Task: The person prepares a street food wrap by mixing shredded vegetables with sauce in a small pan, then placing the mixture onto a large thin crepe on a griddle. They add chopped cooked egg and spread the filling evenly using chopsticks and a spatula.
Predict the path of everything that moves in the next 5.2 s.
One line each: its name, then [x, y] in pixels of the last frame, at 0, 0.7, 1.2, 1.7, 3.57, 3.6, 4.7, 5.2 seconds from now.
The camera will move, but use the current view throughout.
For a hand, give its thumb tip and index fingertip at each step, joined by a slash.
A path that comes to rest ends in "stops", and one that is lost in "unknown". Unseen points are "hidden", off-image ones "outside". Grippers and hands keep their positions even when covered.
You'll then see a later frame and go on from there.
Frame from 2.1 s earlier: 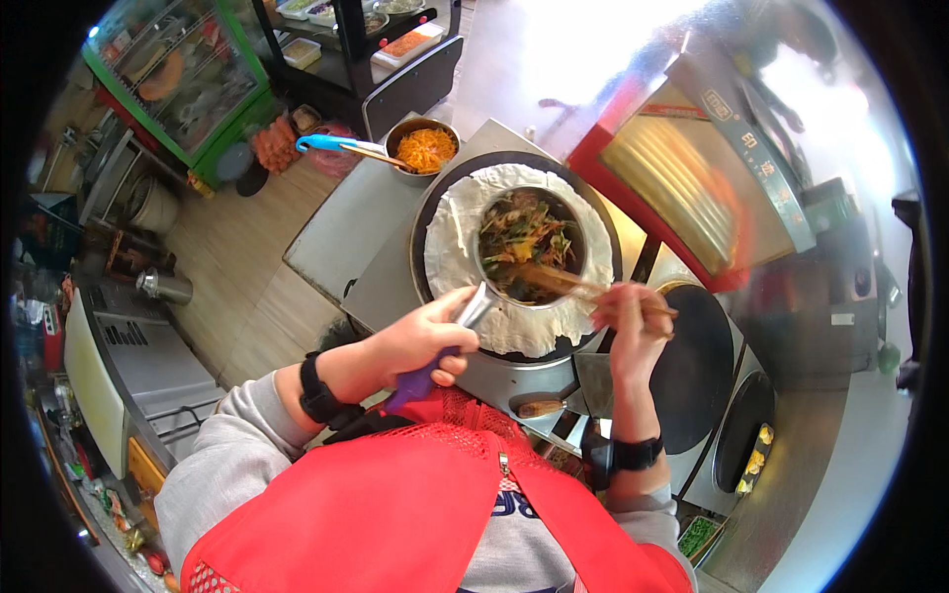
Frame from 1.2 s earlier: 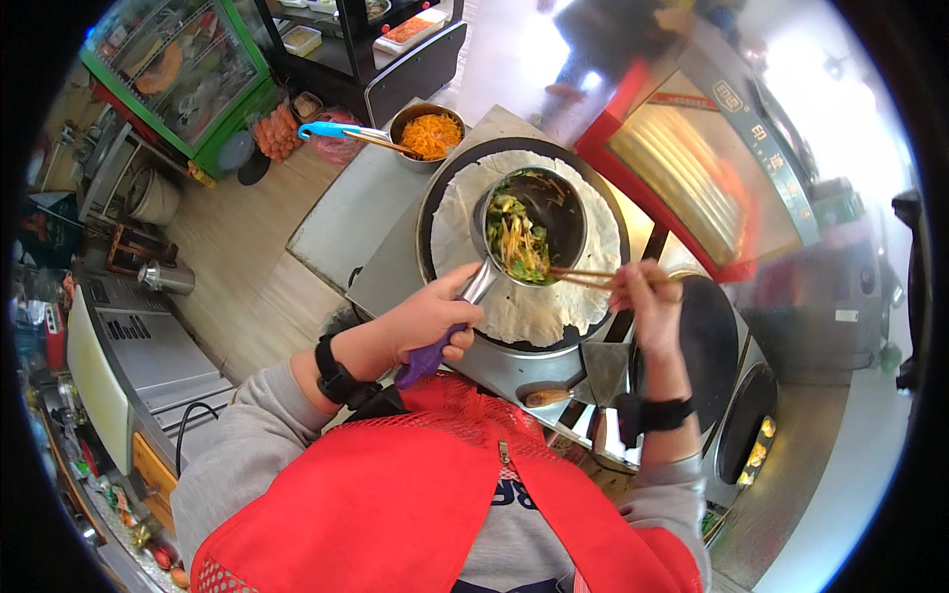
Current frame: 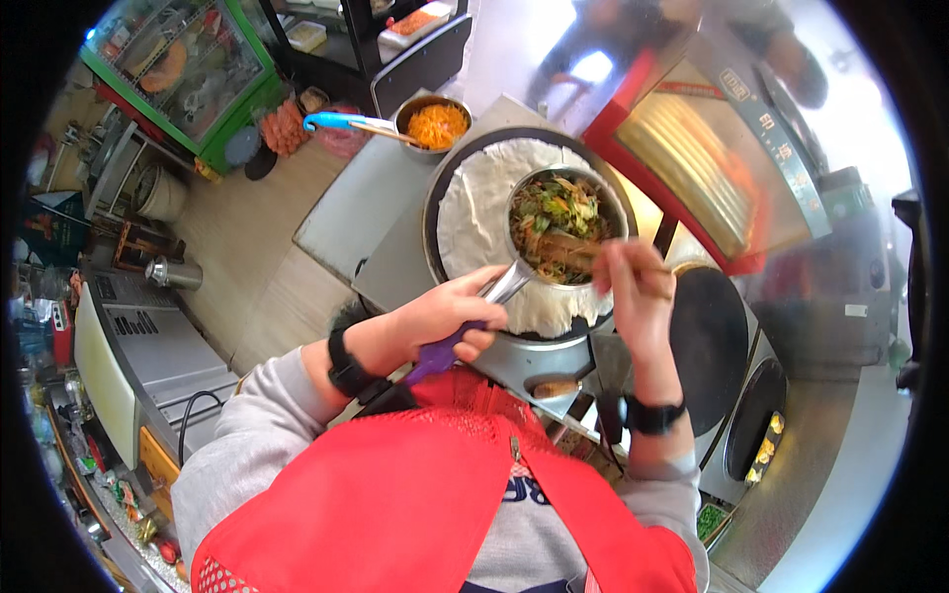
steel saucepan with purple handle: [564, 230] [532, 195] [530, 169] [518, 220] [525, 160] [525, 162] [536, 170] [553, 167]
pair of wooden chopsticks: [601, 258] [630, 277] [600, 224] hidden [649, 253] [632, 257] [577, 324] [625, 268]
shredded vegetable and egg mixture: [559, 227] [529, 192] [544, 169] [537, 237] stops
left hand: [501, 320]/[523, 271] [478, 304]/[489, 249] [511, 291]/[496, 235] [475, 296]/[482, 242] [491, 295]/[491, 226] [492, 294]/[491, 225] [490, 298]/[491, 231] [491, 294]/[500, 234]
right hand: [631, 251]/[621, 261] [681, 288]/[666, 289] [646, 231]/[630, 235] [507, 180]/[498, 166] [648, 234]/[645, 244] [646, 233]/[642, 244] [565, 323]/[569, 313] [664, 279]/[653, 280]

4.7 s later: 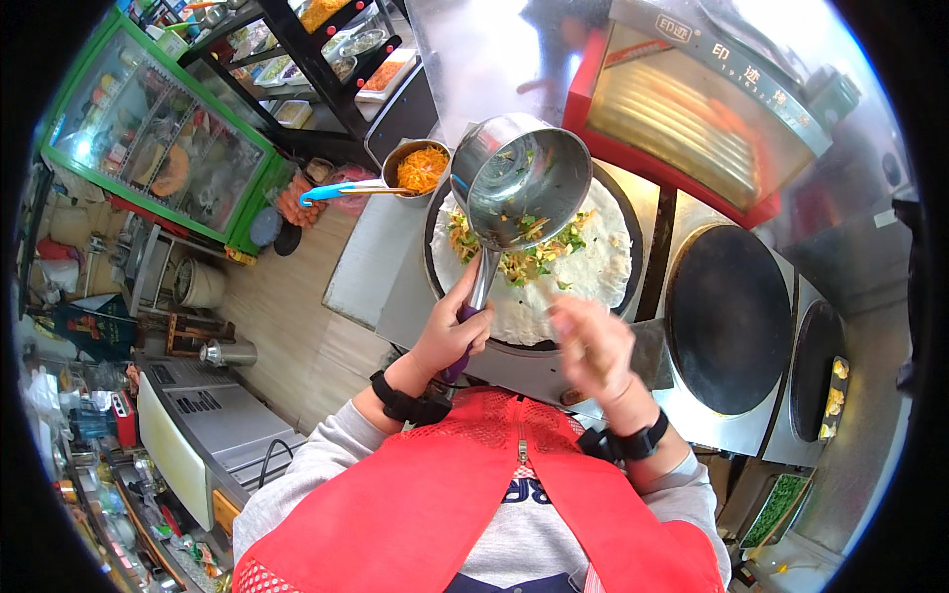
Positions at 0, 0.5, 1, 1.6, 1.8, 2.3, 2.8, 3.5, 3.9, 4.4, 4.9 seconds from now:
steel saucepan with purple handle: [519, 184] [534, 175] [529, 164] [397, 175] [345, 218] [442, 192] [309, 262] [374, 255] [381, 248] stops
pair of wooden chopsticks: [568, 323] [617, 254] [599, 240] [605, 265] [640, 283] [543, 264] [583, 264] [530, 230] [618, 218] [604, 233] [648, 260]
shredded vegetable and egg mixture: [522, 252] [522, 252] [522, 252] [513, 230] [511, 230] [503, 229] [477, 230] [477, 224] [500, 223] [500, 225] [514, 223]
left hand: [489, 318]/[478, 255] [492, 314]/[486, 256] [496, 301]/[483, 242] [395, 296]/[391, 251] [362, 318]/[350, 279] [439, 327]/[416, 270] [341, 339]/[321, 311] [365, 319]/[371, 295] [346, 294]/[369, 292] [355, 348]/[371, 352] [395, 407]/[393, 406]
right hand: [557, 325]/[556, 314] [660, 253]/[649, 257] [652, 255]/[648, 267] [643, 269]/[639, 270] [676, 281]/[670, 285] [570, 252]/[568, 255] [630, 269]/[623, 272] [567, 232]/[567, 233] [648, 224]/[644, 225] [626, 234]/[624, 236] [676, 263]/[671, 264]

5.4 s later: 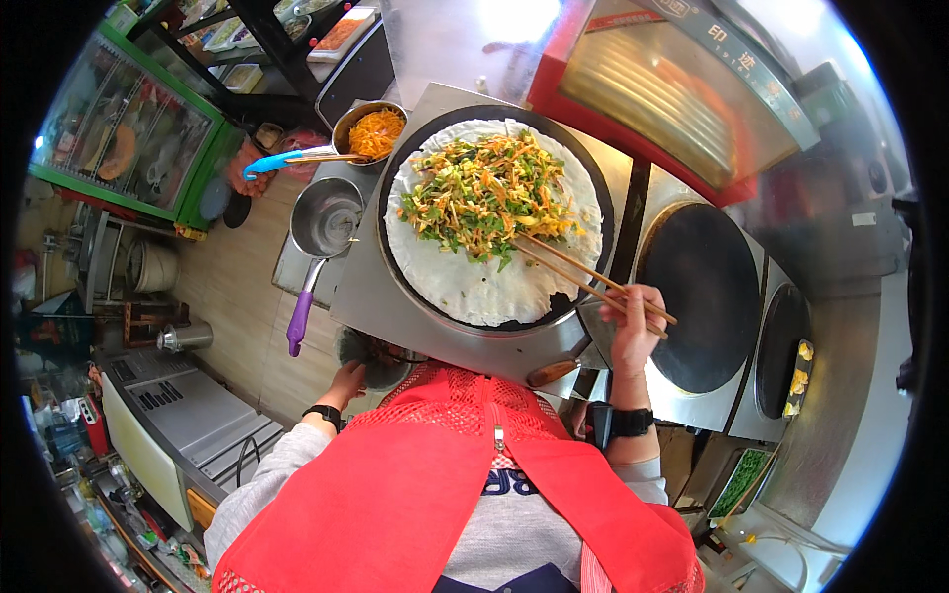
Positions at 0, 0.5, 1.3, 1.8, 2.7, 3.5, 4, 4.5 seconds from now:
pair of wooden chopsticks: [593, 283] [579, 273] [605, 273] [626, 251] [618, 297] [607, 299] [608, 276] [510, 302]
shredded vegetable and egg mixture: [486, 194] [489, 203] [491, 208] stops
left hand: [363, 365]/[360, 360] [368, 376]/[366, 372] [363, 377]/[361, 372] [370, 362]/[369, 355] [364, 359]/[362, 353] [367, 374]/[364, 368] [371, 364]/[369, 358] [434, 332]/[458, 346]
right hand: [636, 286]/[627, 288] [601, 260]/[595, 266] [641, 264]/[632, 267] [657, 250]/[651, 251] [654, 304]/[646, 304] [645, 304]/[637, 305] [640, 280]/[633, 280] [508, 335]/[509, 320]

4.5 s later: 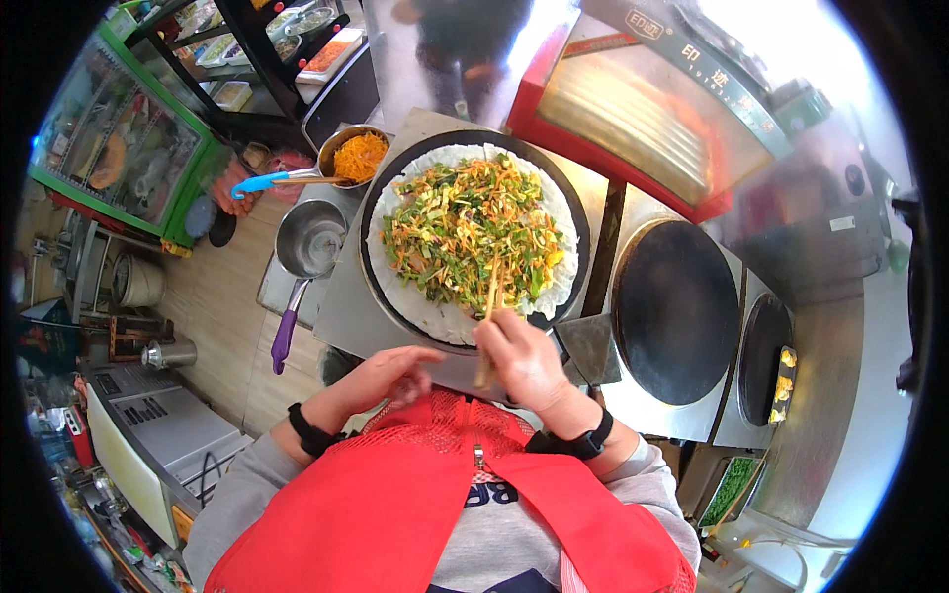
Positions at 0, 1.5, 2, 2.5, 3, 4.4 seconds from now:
pair of wooden chopsticks: [488, 320] [438, 304] [429, 308] [431, 308] [437, 309] [442, 312]
left hand: [414, 351]/[439, 364] [395, 342]/[420, 345] [392, 343]/[415, 346] [391, 348]/[414, 348] [401, 354]/[423, 350] [411, 364]/[432, 356]
right hand: [486, 352]/[487, 338] [588, 42]/[578, 52] [649, 71]/[639, 73] [700, 96]/[688, 98] [694, 96]/[682, 96] [689, 123]/[677, 124]

